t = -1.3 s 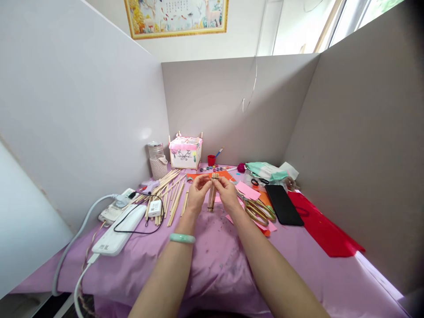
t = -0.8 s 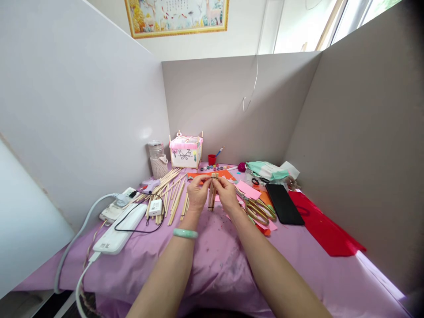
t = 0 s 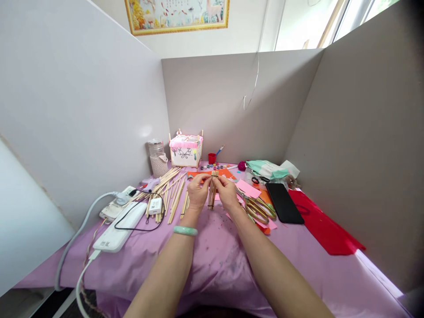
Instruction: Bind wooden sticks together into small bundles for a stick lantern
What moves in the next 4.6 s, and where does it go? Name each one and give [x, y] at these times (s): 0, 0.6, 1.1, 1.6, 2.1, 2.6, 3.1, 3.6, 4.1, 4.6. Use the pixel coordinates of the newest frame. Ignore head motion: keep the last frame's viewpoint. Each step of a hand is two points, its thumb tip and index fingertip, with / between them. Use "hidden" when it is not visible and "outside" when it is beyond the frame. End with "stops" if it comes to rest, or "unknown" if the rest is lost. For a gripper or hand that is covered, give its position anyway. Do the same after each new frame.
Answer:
left hand: [210, 178]/[212, 177] [210, 178]/[213, 177] [209, 179]/[210, 177] [210, 179]/[210, 175] [211, 178]/[212, 173] [218, 187]/[222, 184] [217, 189]/[220, 185] [218, 188]/[221, 185] [218, 188]/[220, 187] [217, 189]/[218, 189]
right hand: [214, 178]/[210, 181] [214, 178]/[210, 181] [212, 179]/[209, 181] [211, 180]/[207, 181] [212, 180]/[209, 182] [216, 179]/[210, 176] [217, 180]/[212, 177] [215, 179]/[211, 177] [214, 180]/[210, 179] [250, 180]/[254, 177]

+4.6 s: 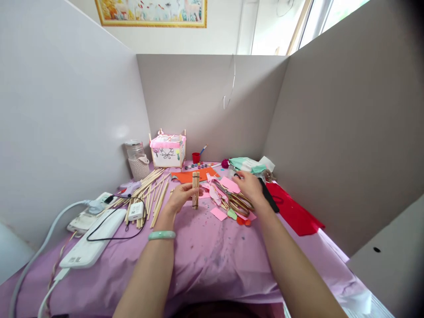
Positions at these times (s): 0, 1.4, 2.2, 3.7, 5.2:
left hand: [200, 189]/[201, 188] [200, 186]/[200, 186] [193, 181]/[195, 180] [192, 177]/[193, 176] [196, 178]/[198, 178]
right hand: [231, 177]/[234, 174] [228, 186]/[230, 185] [190, 201]/[190, 202] stops

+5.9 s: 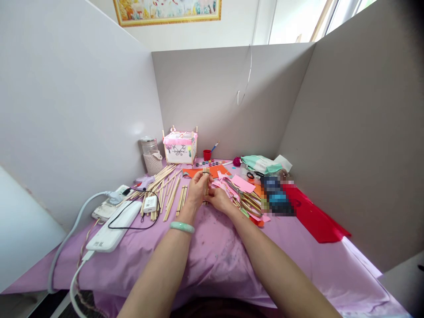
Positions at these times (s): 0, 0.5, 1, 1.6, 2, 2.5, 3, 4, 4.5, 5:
left hand: [209, 174]/[208, 176] [210, 176]/[207, 176] [210, 176]/[208, 177] [211, 176]/[209, 174] [205, 174]/[206, 173] [208, 175]/[210, 172] [206, 175]/[208, 172] [206, 173]/[208, 170] [207, 171]/[209, 169] [199, 171]/[202, 170]

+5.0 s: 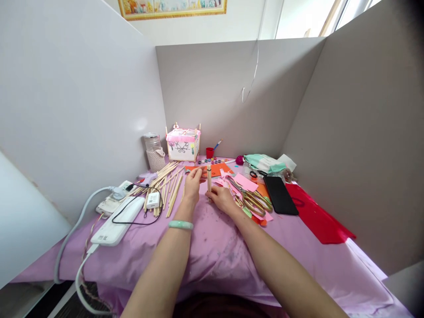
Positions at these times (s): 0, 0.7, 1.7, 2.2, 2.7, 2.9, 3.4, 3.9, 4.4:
left hand: [202, 168]/[205, 168] [215, 186]/[217, 183] [212, 189]/[215, 185] [211, 201]/[211, 200] [210, 203]/[211, 199] [209, 203]/[211, 199] [209, 202]/[210, 200] [209, 201]/[210, 201] [212, 200]/[214, 199]
right hand: [207, 193]/[208, 196] [209, 194]/[208, 196] [208, 189]/[206, 191] [209, 191]/[210, 196] [209, 191]/[211, 196] [209, 191]/[211, 196] [209, 191]/[211, 196] [209, 191]/[210, 195] [212, 187]/[216, 192]

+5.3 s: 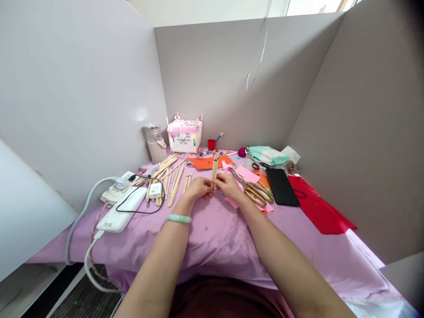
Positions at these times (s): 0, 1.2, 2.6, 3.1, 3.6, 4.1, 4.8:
left hand: [213, 190]/[215, 190] [213, 188]/[215, 187] [216, 171]/[217, 175] [217, 172]/[219, 175] [214, 171]/[215, 176] [216, 171]/[216, 173] [192, 175]/[188, 174]

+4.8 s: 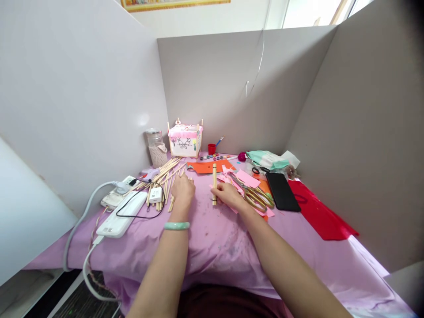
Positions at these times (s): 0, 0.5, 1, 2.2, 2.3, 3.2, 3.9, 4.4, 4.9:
bundle of wooden sticks with dark ties: [215, 185] [212, 194] [214, 199] stops
bundle of wooden sticks with dark ties: [189, 184] [190, 183] [205, 175] [209, 175] [209, 175] [212, 175] [221, 174] stops
left hand: [192, 180]/[188, 178] [191, 191]/[187, 186] unknown
right hand: [212, 189]/[215, 196] [208, 196]/[217, 201] [206, 188]/[205, 188] [205, 188]/[206, 191] [205, 188]/[207, 192] [208, 187]/[208, 190] [214, 181]/[217, 187] stops

